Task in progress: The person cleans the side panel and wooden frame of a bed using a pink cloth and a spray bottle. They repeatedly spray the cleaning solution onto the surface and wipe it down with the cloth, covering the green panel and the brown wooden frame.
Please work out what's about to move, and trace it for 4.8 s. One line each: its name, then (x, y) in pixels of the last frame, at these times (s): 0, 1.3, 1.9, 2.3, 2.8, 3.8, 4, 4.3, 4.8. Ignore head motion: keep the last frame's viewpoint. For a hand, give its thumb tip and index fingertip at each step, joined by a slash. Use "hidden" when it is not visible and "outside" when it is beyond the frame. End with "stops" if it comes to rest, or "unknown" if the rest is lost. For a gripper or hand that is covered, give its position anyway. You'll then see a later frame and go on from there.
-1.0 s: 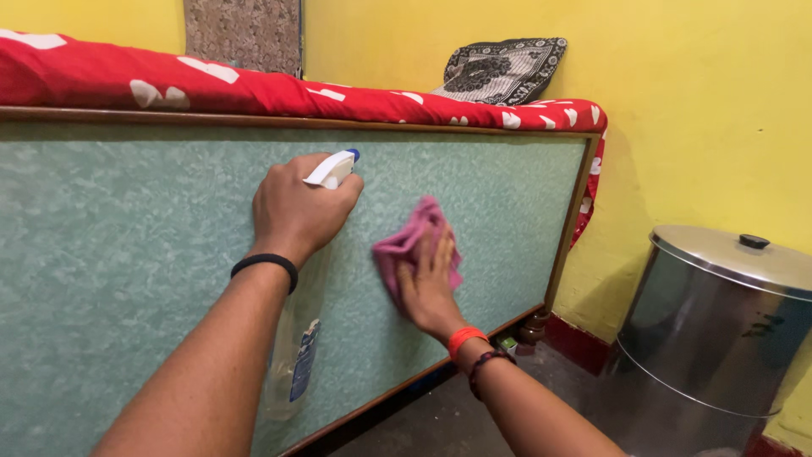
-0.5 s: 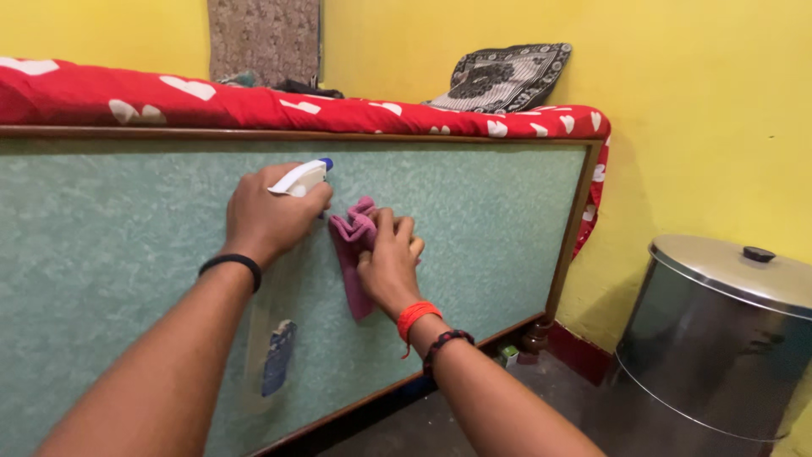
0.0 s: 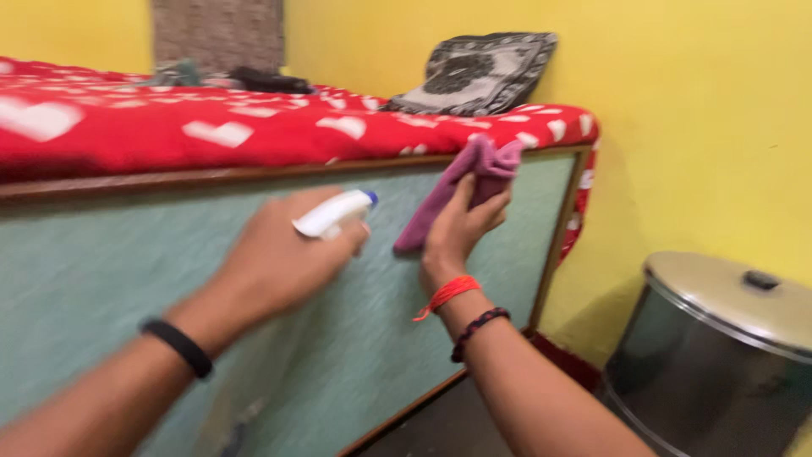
pink cloth: (459, 188) (509, 188) (754, 274) (553, 234) (493, 157) (490, 216) (476, 214) (481, 225) (518, 393)
clear spray bottle with white and blue nozzle: (282, 345) (510, 266) (310, 383) (389, 284) (410, 269) (414, 274) (416, 272) (417, 274) (494, 332)
left hand: (362, 229)/(358, 226) (515, 168)/(480, 168) (333, 304)/(311, 296) (404, 212)/(393, 215) (426, 198)/(425, 200) (429, 194)/(422, 200) (434, 192)/(424, 194) (432, 192)/(418, 199) (514, 245)/(490, 251)
right hand: (470, 176)/(509, 173) (545, 170)/(536, 164) (737, 217)/(707, 209) (578, 201)/(567, 195) (463, 184)/(490, 140) (465, 225)/(495, 183) (465, 237)/(485, 193) (486, 204)/(489, 194) (524, 398)/(493, 371)

